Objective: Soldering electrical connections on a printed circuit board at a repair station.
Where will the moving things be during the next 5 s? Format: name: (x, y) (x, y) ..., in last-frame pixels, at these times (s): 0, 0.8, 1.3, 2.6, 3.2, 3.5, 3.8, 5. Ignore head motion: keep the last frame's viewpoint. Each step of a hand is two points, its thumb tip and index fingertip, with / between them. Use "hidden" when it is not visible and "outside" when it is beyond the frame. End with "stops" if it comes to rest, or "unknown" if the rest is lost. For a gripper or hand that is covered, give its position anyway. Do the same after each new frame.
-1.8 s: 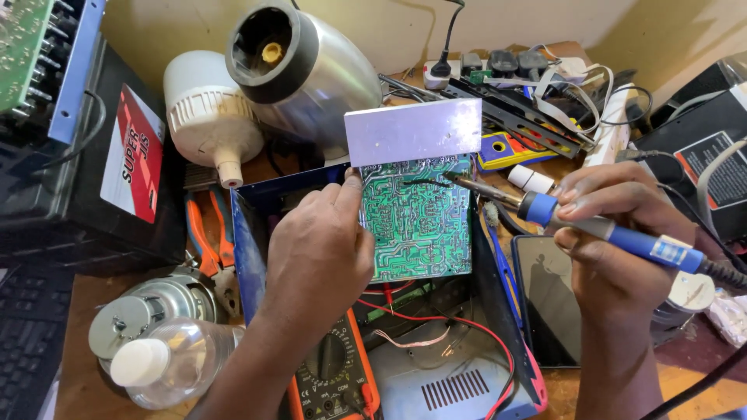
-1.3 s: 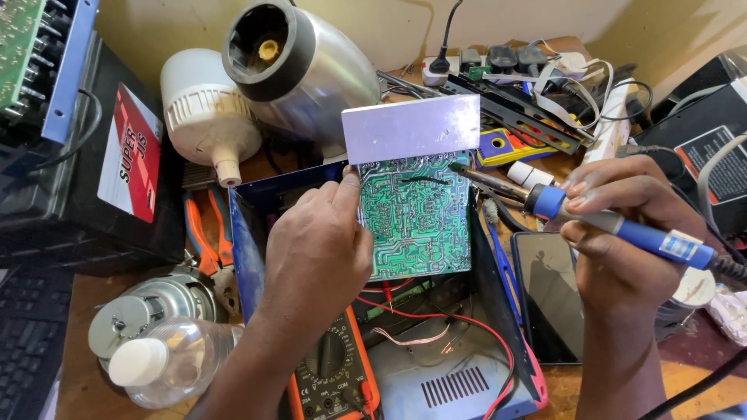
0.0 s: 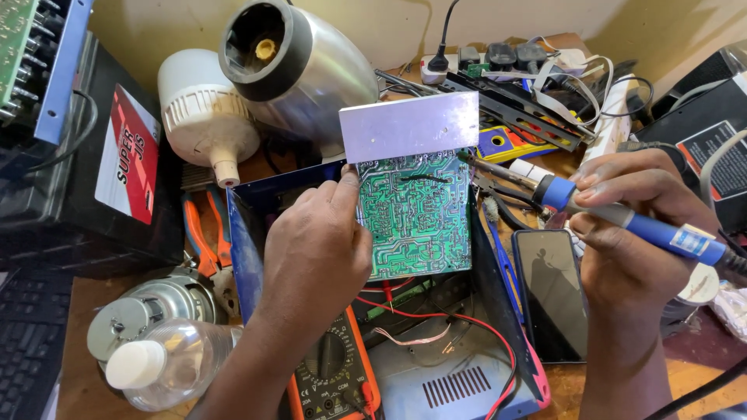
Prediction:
blue and grey soldering iron: (588, 204) (604, 203) (604, 206) (599, 212) (598, 212) (598, 211) (594, 209) (592, 209)
right hand: (575, 225)/(589, 204) (607, 225)/(615, 207) (602, 232)/(611, 201) (593, 237)/(600, 215) (579, 221)/(588, 236) (589, 232)/(596, 222) (590, 235)/(596, 210) (587, 230)/(592, 236)

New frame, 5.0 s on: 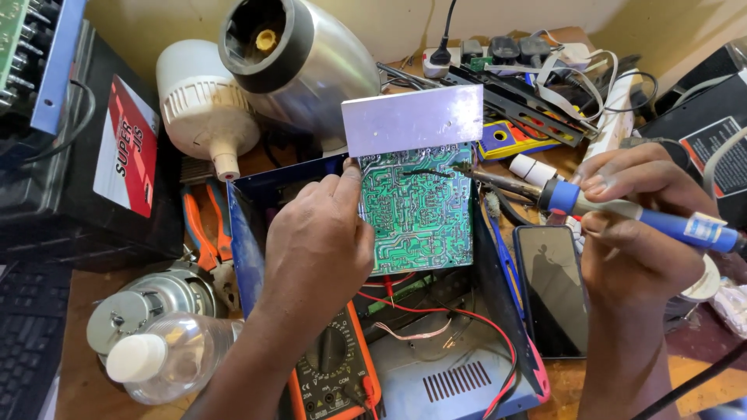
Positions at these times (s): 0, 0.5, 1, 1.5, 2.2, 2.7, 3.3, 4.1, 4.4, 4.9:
blue and grey soldering iron: (596, 204) (587, 203) (580, 206) (569, 211) stops
right hand: (591, 226)/(595, 231) (581, 225)/(589, 204) (571, 228)/(581, 205) (554, 234)/(575, 211) (561, 227)/(581, 206) (569, 225)/(585, 202) (565, 228)/(579, 205) (563, 229)/(577, 204) (567, 233)/(583, 207) (562, 236)/(580, 207)

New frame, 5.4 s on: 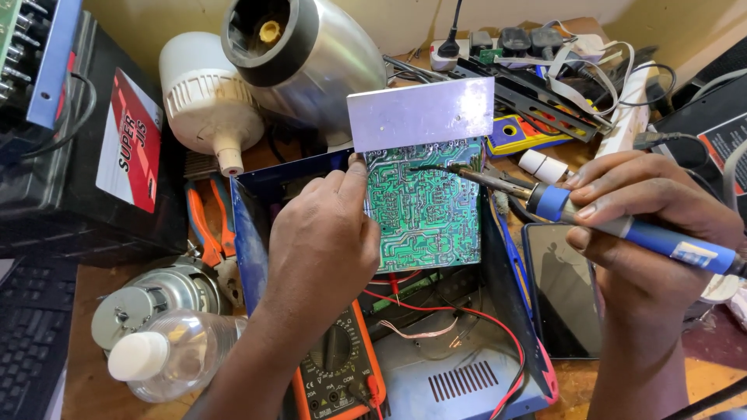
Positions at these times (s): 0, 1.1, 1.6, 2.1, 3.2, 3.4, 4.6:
right hand: (556, 226)/(590, 218) (571, 234)/(594, 209) (569, 233)/(592, 209) (562, 229)/(587, 213) (571, 234)/(594, 211) stops

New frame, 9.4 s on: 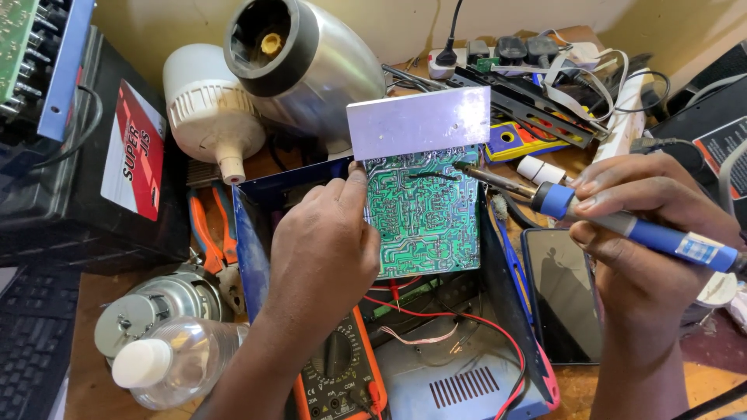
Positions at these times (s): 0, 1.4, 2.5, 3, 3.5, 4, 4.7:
blue and grey soldering iron: (591, 213) (602, 207) (607, 206) (605, 208) (613, 205) (560, 211) (553, 213)
right hand: (569, 228)/(590, 211) (577, 214)/(601, 205) (585, 219)/(607, 200) (582, 223)/(601, 203) (595, 227)/(620, 203) (543, 220)/(569, 202) (531, 224)/(553, 211)

